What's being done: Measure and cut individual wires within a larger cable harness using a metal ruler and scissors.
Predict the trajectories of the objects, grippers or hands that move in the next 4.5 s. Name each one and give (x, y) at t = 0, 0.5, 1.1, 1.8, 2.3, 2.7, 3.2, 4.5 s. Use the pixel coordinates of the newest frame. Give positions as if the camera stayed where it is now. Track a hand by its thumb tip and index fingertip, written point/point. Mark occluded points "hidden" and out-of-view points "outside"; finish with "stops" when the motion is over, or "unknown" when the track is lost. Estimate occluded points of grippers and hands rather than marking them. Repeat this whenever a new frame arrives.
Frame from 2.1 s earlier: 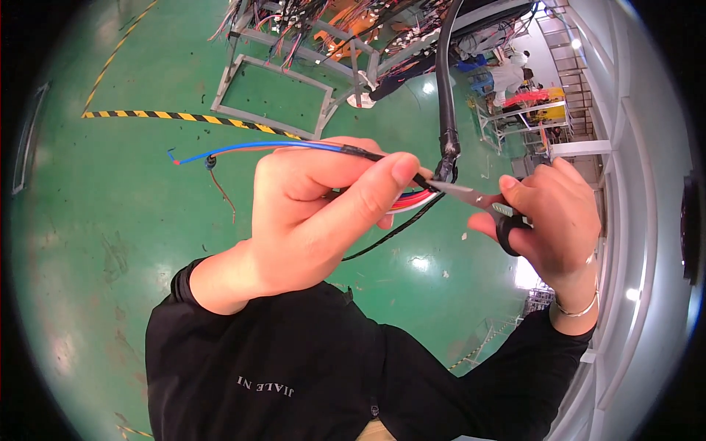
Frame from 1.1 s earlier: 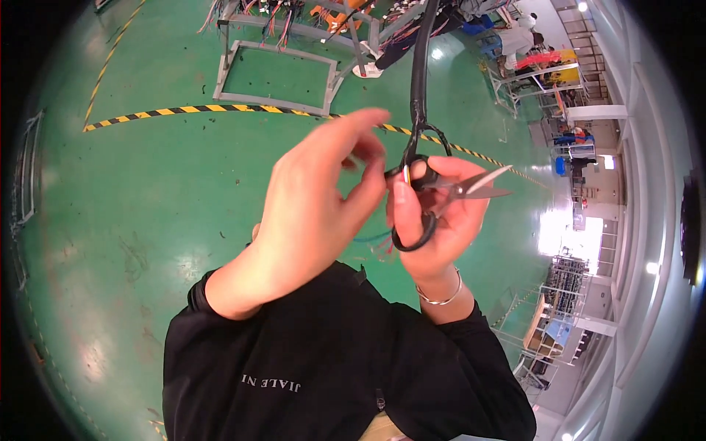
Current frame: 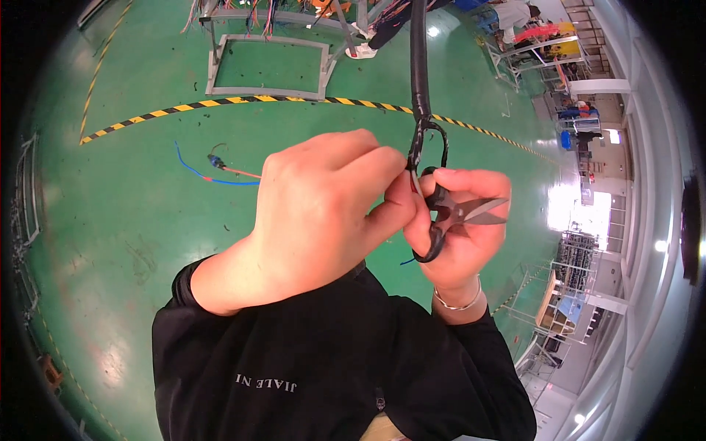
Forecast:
black-handled scissors: (453, 213) (483, 179) (388, 152) (360, 134) (440, 107) (431, 98) (455, 90) (474, 92)
black cable harness with coloured wires: (422, 119) (428, 106) (377, 88) (347, 67) (285, 52) (289, 4) outside outside
left hand: (380, 177)/(391, 162) (392, 176)/(410, 157) (419, 176)/(401, 129) (380, 133)/(370, 126) (276, 133)/(325, 137) (293, 135)/(310, 124) (316, 162)/(322, 128) (335, 160)/(343, 130)
right hand: (403, 200)/(447, 170) (414, 199)/(459, 160) (388, 175)/(420, 164) (372, 173)/(395, 145) (425, 155)/(463, 121) (477, 148)/(545, 81) (503, 146)/(572, 65) (517, 143)/(577, 63)

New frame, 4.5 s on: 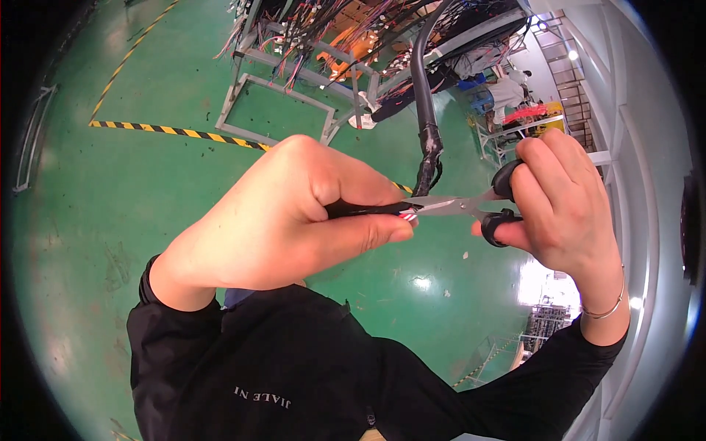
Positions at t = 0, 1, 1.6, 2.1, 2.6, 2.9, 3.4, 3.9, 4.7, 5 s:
black-handled scissors: (468, 205) (505, 211) (441, 165) (421, 154) (419, 177) (428, 197) (420, 231) (430, 230) stops
black cable harness with coloured wires: (430, 141) (433, 138) (378, 151) (386, 161) (400, 149) (409, 142) (452, 174) (459, 176) stops
left hand: (388, 239)/(393, 222) (402, 229)/(405, 215) (334, 188)/(336, 170) (338, 193)/(344, 189) (395, 204)/(379, 195) (381, 189)/(391, 178) (416, 232)/(432, 213) (423, 236)/(444, 212) (427, 226)/(445, 200) (425, 230)/(447, 203)
right hand: (488, 238)/(536, 186) (489, 236)/(522, 199) (395, 180)/(413, 173) (397, 180)/(409, 172) (432, 194)/(459, 185) (417, 217)/(447, 208) (428, 255)/(452, 245) (428, 256)/(461, 250) (429, 255)/(458, 249) (436, 251)/(462, 247)

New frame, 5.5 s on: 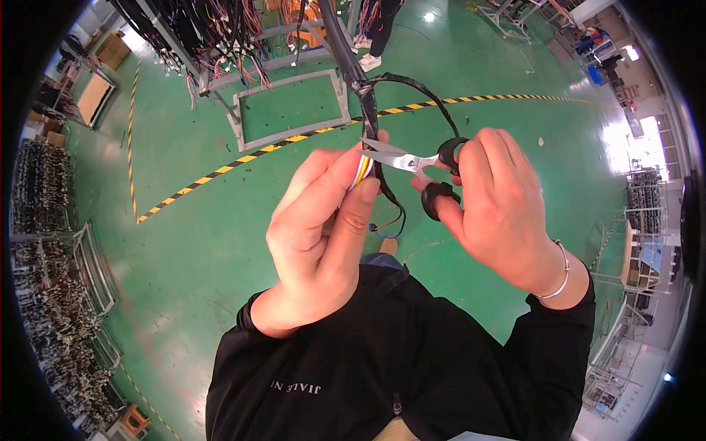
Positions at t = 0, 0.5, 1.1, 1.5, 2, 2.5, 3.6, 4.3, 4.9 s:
black-handled scissors: (415, 163) (416, 170) (411, 160) (410, 155) (416, 162) (428, 152) (499, 146) (435, 179) (379, 196)
black cable harness with coloured wires: (364, 88) (367, 90) (359, 87) (360, 91) (369, 98) (377, 100) (392, 127) (384, 94) (383, 99)
left hand: (368, 188)/(370, 148) (367, 184)/(367, 139) (359, 179)/(363, 138) (361, 179)/(363, 142) (365, 182)/(364, 147) (366, 189)/(371, 151) (376, 197)/(377, 178) (422, 223)/(407, 152) (380, 197)/(382, 165)
right hand: (439, 192)/(464, 172) (435, 204)/(449, 184) (418, 208)/(448, 177) (427, 196)/(459, 166) (433, 202)/(468, 169) (441, 209)/(466, 178) (430, 184)/(449, 202) (433, 201)/(452, 185) (420, 213)/(426, 181)

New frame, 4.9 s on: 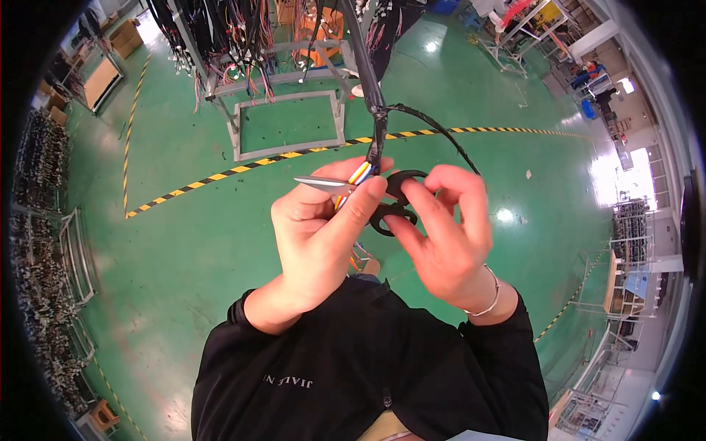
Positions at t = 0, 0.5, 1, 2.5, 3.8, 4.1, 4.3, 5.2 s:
black-handled scissors: (370, 194) (415, 172) (414, 178) (483, 171) (384, 33) (381, 28) (309, 40) (324, 15)
black cable harness with coloured wires: (379, 112) (356, 115) (365, 109) (368, 120) (382, 120) (384, 113) (356, 107) (396, 98)
left hand: (370, 193)/(374, 166) (341, 166)/(363, 171) (353, 198)/(372, 156) (353, 187)/(372, 178) (329, 135)/(338, 143) (341, 131)/(349, 138) (354, 130)/(342, 128) (331, 101)/(356, 129)
right hand: (403, 216)/(410, 184) (422, 208)/(441, 163) (432, 214)/(450, 166) (402, 198)/(415, 173) (350, 87)/(367, 56) (352, 79)/(368, 54) (354, 74)/(368, 61) (322, 64)/(334, 46)

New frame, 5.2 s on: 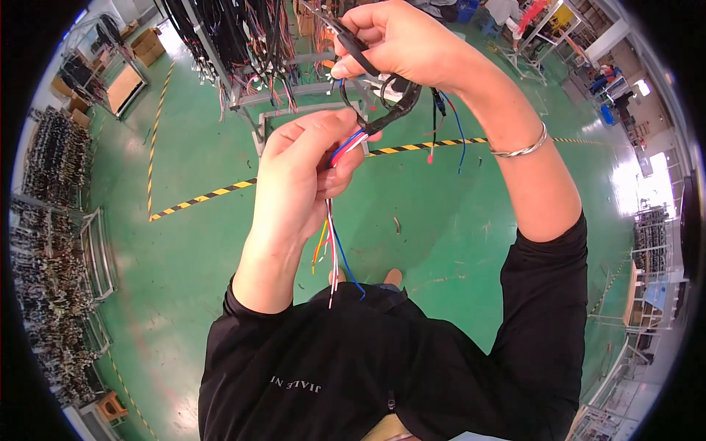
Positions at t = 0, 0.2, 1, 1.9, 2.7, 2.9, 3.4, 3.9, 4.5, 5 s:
black-handled scissors: (338, 29) (342, 27) (495, 147) (340, 186) (354, 119) (384, 79) outside outside hidden hidden
black cable harness with coloured wires: (404, 106) (402, 107) (375, 113) (342, 145) (328, 84) (311, 101) (311, 128) (321, 142) (385, 136) (446, 135)
left hand: (342, 110)/(366, 135) (358, 127)/(368, 142) (340, 149)/(362, 144) (333, 173)/(334, 161) (324, 121)/(313, 97) (300, 125)/(298, 120) (306, 151)/(309, 154) (321, 151)/(325, 154) (395, 166)/(395, 168) (305, 252)/(298, 253)
right hand: (336, 76)/(346, 58) (341, 74)/(352, 57) (465, 181)/(469, 176) (342, 198)/(352, 180) (367, 106)/(358, 107) (405, 57)/(397, 62) outside (439, 54)/(442, 54) (391, 191)/(394, 180) (466, 174)/(459, 174)

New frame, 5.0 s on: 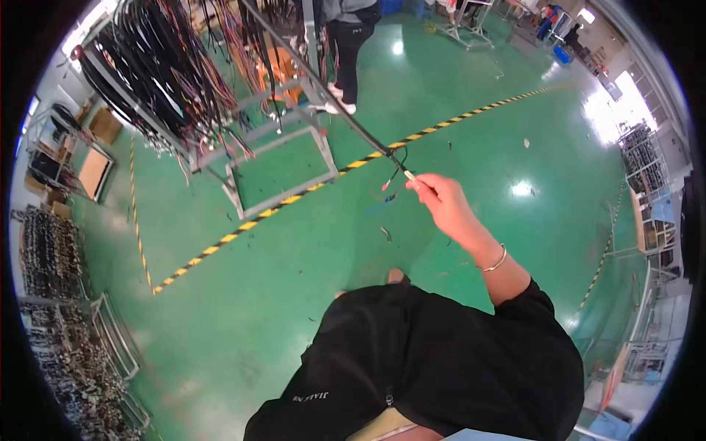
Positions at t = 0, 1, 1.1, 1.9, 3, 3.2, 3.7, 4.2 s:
black cable harness with coloured wires: (387, 152) (414, 174) (415, 173) (402, 162) (390, 171) (380, 176) (372, 156) (382, 163)
left hand: (300, 294)/(294, 295) (428, 180)/(430, 181) (425, 177)/(425, 182) (426, 198)/(425, 194) (388, 205)/(387, 202) (396, 205)/(393, 201) (387, 203)/(388, 192) (393, 210)/(386, 200)
right hand: (418, 186)/(412, 187) (451, 201)/(448, 203) (452, 196)/(449, 201) (445, 181)/(449, 210) (429, 186)/(440, 217) (416, 193)/(421, 221) (427, 185)/(434, 229) (436, 199)/(436, 242)

